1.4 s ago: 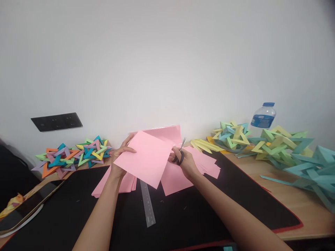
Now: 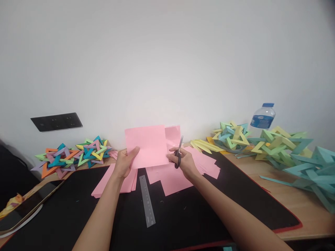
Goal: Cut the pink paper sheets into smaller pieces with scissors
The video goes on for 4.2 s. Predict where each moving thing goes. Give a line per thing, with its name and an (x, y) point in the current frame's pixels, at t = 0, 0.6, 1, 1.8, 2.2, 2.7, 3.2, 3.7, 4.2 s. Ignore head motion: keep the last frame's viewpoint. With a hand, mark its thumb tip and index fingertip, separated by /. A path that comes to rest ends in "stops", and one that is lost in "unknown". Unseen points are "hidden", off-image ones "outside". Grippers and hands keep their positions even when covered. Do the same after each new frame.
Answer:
black-handled scissors: (179, 153) (175, 157) (172, 161) (170, 163) stops
right hand: (168, 155)/(171, 151) (166, 160)/(167, 155) (163, 167)/(162, 161) (161, 170)/(161, 165) (160, 168)/(161, 168) (160, 168)/(163, 170) (160, 168)/(161, 166) (160, 169)/(161, 167) (159, 169)/(163, 169)

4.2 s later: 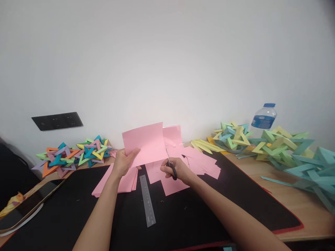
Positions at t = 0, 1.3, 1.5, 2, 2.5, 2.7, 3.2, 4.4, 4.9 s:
black-handled scissors: (171, 163) (170, 163) (170, 163) (171, 163) (170, 163) (171, 164) (170, 164) (172, 162) (175, 157)
left hand: (142, 150)/(142, 152) (143, 150)/(142, 154) (143, 150)/(143, 155) (144, 150)/(144, 153) (144, 150)/(144, 154) (144, 151)/(144, 155) (144, 151)/(144, 155) (144, 151)/(144, 153) (139, 149)/(139, 145)
right hand: (160, 168)/(163, 169) (160, 168)/(162, 168) (160, 167)/(163, 169) (160, 167)/(165, 169) (160, 169)/(163, 167) (159, 169)/(164, 167) (160, 170)/(164, 168) (161, 165)/(167, 167) (167, 156)/(168, 160)

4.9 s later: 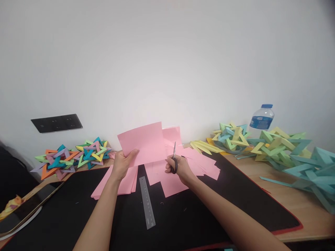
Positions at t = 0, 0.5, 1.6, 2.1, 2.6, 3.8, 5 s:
small pink paper sheet: (143, 144) (148, 161) (147, 151) (147, 152) stops
left hand: (139, 151)/(138, 146) (143, 156)/(144, 157) (141, 151)/(140, 148) (142, 152)/(141, 148) stops
right hand: (166, 157)/(167, 161) (170, 151)/(169, 157) (168, 157)/(168, 153) (161, 173)/(159, 165) (160, 172)/(163, 169) (166, 170)/(161, 165) (167, 170)/(164, 167)

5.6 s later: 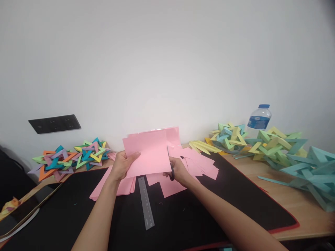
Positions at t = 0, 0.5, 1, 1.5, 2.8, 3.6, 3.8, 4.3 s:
black-handled scissors: (171, 164) (171, 165) (171, 160) (171, 160) (182, 153) (188, 151) (184, 152) (179, 155)
small pink paper sheet: (148, 154) (148, 154) (150, 156) (151, 156) (156, 158) (167, 163) stops
right hand: (165, 171)/(164, 169) (166, 167)/(163, 167) (165, 169)/(163, 166) (165, 169)/(163, 166) (175, 155)/(176, 152) (181, 151)/(184, 147) (176, 152)/(179, 149) (171, 154)/(174, 153)

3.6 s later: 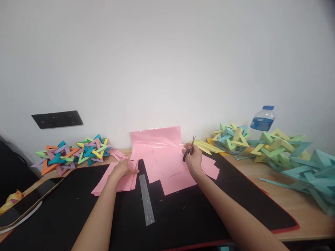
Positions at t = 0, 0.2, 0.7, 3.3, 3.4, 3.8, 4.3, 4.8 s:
black-handled scissors: (189, 150) (186, 151) (181, 154) stops
large creased pink paper sheet: (114, 178) (115, 177) (110, 174) (154, 143) (157, 141) (152, 138) (152, 155) (156, 166)
right hand: (183, 150)/(186, 146) (177, 151)/(180, 148) (173, 152)/(175, 151) (169, 154)/(172, 149) (170, 152)/(174, 149) (171, 153)/(174, 147) (175, 147)/(173, 147) (170, 153)/(172, 148)

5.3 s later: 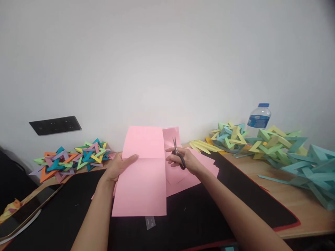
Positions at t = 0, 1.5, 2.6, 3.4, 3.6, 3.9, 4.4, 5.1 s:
black-handled scissors: (177, 153) (177, 175) stops
large creased pink paper sheet: (143, 166) (144, 175) stops
left hand: (139, 156)/(140, 157) (142, 163)/(142, 160) stops
right hand: (170, 156)/(167, 152) (177, 187)/(170, 182) (177, 188)/(170, 183) stops

